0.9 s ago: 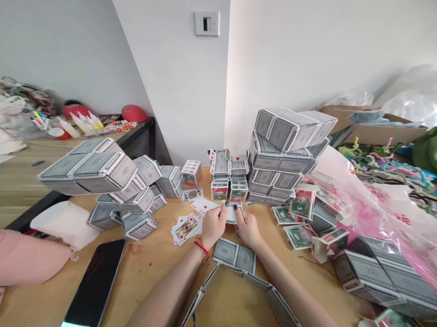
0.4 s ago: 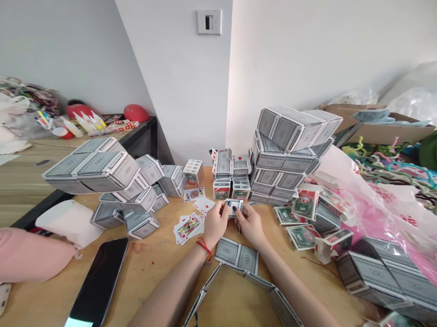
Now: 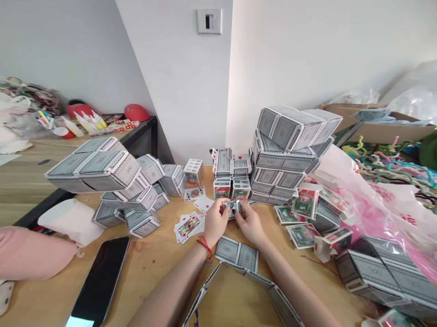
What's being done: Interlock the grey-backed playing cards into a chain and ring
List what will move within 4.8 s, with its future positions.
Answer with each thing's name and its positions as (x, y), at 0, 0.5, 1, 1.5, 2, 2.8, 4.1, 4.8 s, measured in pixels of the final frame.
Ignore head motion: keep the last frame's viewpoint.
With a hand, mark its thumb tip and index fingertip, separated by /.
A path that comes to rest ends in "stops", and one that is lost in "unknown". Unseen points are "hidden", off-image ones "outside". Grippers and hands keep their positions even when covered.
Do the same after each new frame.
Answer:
left hand: (229, 208)/(230, 203) (224, 205)/(228, 201) (226, 206)/(228, 203) (228, 204)/(232, 207) (232, 208)/(239, 211) (235, 213)/(230, 213) (236, 224)/(233, 222) (236, 224)/(233, 223)
right hand: (236, 212)/(233, 204) (239, 216)/(236, 200) (237, 210)/(234, 201) (242, 206)/(237, 201) (241, 209)/(237, 203) (245, 205)/(249, 206) (241, 209)/(244, 210) (239, 210)/(242, 210)

